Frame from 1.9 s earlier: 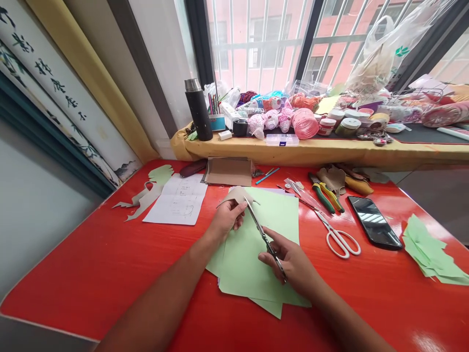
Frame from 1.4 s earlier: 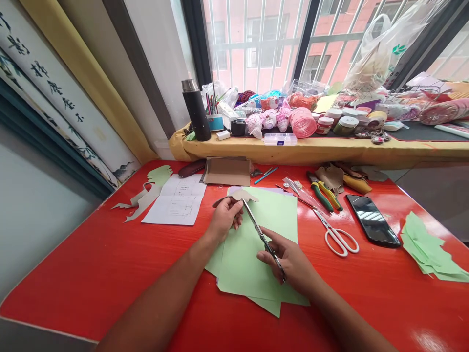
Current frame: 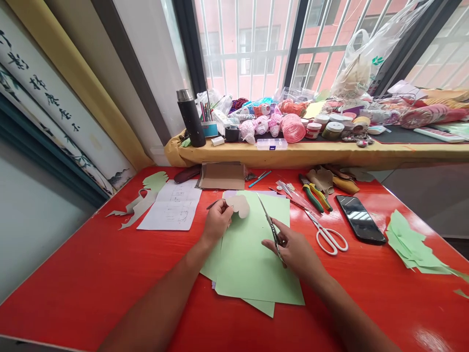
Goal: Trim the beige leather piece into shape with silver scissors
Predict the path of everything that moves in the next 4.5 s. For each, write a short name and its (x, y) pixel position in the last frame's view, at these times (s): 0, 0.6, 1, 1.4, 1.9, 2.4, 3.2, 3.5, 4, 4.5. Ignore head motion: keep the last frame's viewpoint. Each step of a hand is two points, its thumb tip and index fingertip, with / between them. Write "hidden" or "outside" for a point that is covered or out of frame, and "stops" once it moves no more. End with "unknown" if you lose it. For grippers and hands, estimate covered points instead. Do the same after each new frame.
beige leather piece: (237, 205) (263, 232) (268, 232) (270, 237) (269, 238) (279, 235) (271, 240) (268, 245) (258, 244) (261, 225)
silver scissors: (273, 230) (287, 215) (285, 218) (288, 216) (285, 217) (302, 211) (285, 216) (281, 219) stops
left hand: (235, 209)/(230, 212) (255, 232)/(251, 229) (263, 225)/(254, 227) (267, 234)/(263, 235) (263, 233)/(255, 236) (246, 209)/(240, 214) (248, 210)/(245, 208) (232, 208)/(227, 203) (264, 224)/(264, 225) (268, 216)/(264, 218)
right hand: (262, 238)/(265, 219) (283, 218)/(277, 205) (278, 224)/(273, 206) (282, 224)/(276, 206) (280, 225)/(275, 208) (294, 219)/(289, 199) (281, 225)/(275, 207) (277, 228)/(271, 208) (272, 228)/(269, 211) (279, 229)/(269, 208)

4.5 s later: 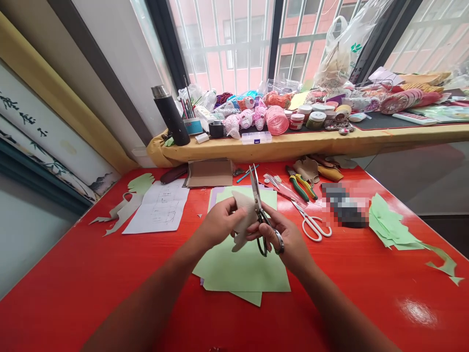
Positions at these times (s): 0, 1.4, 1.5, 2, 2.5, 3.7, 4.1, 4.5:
beige leather piece: (244, 219) (260, 219) (255, 219) (235, 217) (244, 223) (244, 227) stops
silver scissors: (260, 211) (263, 219) (263, 221) (259, 216) (267, 209) stops
left hand: (250, 210)/(248, 212) (256, 250)/(261, 218) (247, 234)/(254, 219) (225, 209)/(232, 203) (242, 224)/(244, 209) (243, 222)/(248, 215) (247, 228)/(248, 225) (247, 228)/(247, 224)
right hand: (259, 222)/(253, 201) (257, 218)/(256, 222) (257, 218)/(252, 218) (256, 216)/(251, 209) (260, 215)/(259, 202) (259, 219)/(259, 201) (260, 217)/(258, 203) (259, 216)/(258, 205)

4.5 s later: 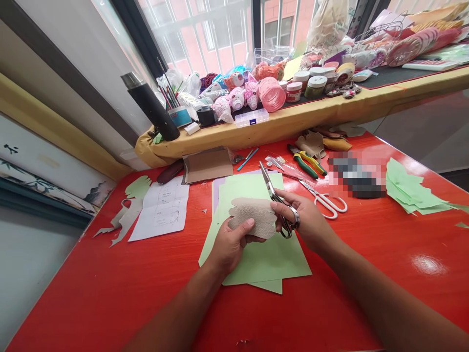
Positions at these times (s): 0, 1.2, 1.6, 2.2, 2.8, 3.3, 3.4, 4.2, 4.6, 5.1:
beige leather piece: (253, 217) (252, 207) (256, 211) (259, 212) (258, 216) (254, 221) (251, 220) (244, 252) (249, 261) (254, 252)
silver scissors: (275, 197) (276, 195) (277, 196) (277, 197) (273, 200) (264, 211) (264, 212) (265, 206) (260, 216) (264, 211)
left hand: (256, 217)/(256, 212) (242, 207)/(242, 204) (248, 212)/(249, 211) (249, 216)/(249, 219) (247, 212)/(245, 215) (240, 212)/(243, 216) (236, 209)/(238, 214) (252, 216)/(250, 225) (258, 220)/(254, 230) (261, 234)/(258, 209)
right hand: (268, 203)/(264, 190) (270, 198)/(265, 191) (266, 206)/(265, 187) (268, 204)/(265, 190) (269, 206)/(263, 194) (263, 217)/(255, 206) (261, 216)/(255, 207) (257, 218)/(255, 194) (253, 236)/(248, 206) (257, 222)/(253, 201)

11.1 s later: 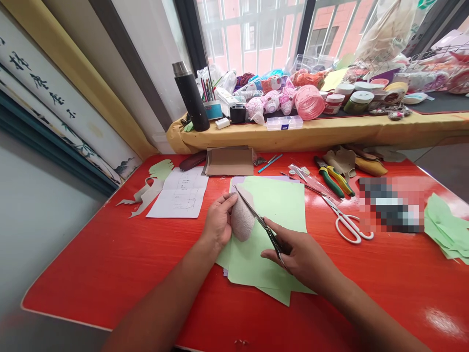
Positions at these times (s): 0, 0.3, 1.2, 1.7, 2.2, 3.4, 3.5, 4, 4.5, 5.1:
beige leather piece: (243, 215) (240, 214) (241, 215) (245, 206) (275, 219) (267, 241) (269, 239) (272, 235) (271, 237) (270, 238)
silver scissors: (264, 225) (268, 221) (263, 219) (283, 214) (285, 214) (283, 227) (283, 221) (287, 213) (286, 214) (284, 215)
left hand: (240, 193)/(236, 195) (238, 192)/(235, 194) (241, 193)/(239, 196) (245, 200)/(248, 200) (273, 236)/(287, 237) (265, 210)/(263, 206) (263, 210)/(262, 206) (268, 216)/(266, 212) stops
right hand: (265, 248)/(260, 218) (264, 245)/(265, 215) (269, 247)/(263, 216) (276, 223)/(277, 205) (278, 219)/(278, 204) (276, 233)/(267, 208) (276, 229)/(271, 206) (283, 221)/(279, 200) (281, 221)/(279, 201) (280, 222)/(277, 204)

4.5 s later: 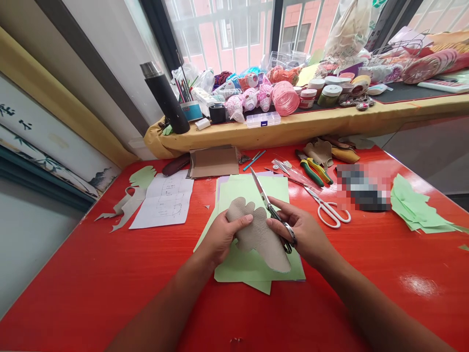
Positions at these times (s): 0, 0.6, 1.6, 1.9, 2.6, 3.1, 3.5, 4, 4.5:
beige leather piece: (257, 233) (256, 234) (257, 236) (258, 237) (245, 221) (231, 211) (230, 211) (228, 214) (227, 216)
silver scissors: (270, 208) (268, 210) (272, 207) (272, 205) (267, 209) (254, 215) (254, 219) (250, 222) (251, 223)
left hand: (254, 215)/(252, 210) (254, 215)/(252, 212) (256, 216)/(252, 217) (257, 217)/(253, 220) (241, 202)/(241, 205) (228, 193)/(229, 194) (225, 193)/(226, 191) (223, 192)/(227, 195) (224, 193)/(226, 199)
right hand: (264, 217)/(263, 197) (263, 218)/(262, 200) (265, 215)/(265, 197) (266, 214)/(267, 195) (262, 223)/(261, 198) (255, 244)/(251, 206) (252, 242)/(250, 209) (249, 250)/(245, 213) (249, 250)/(245, 214)

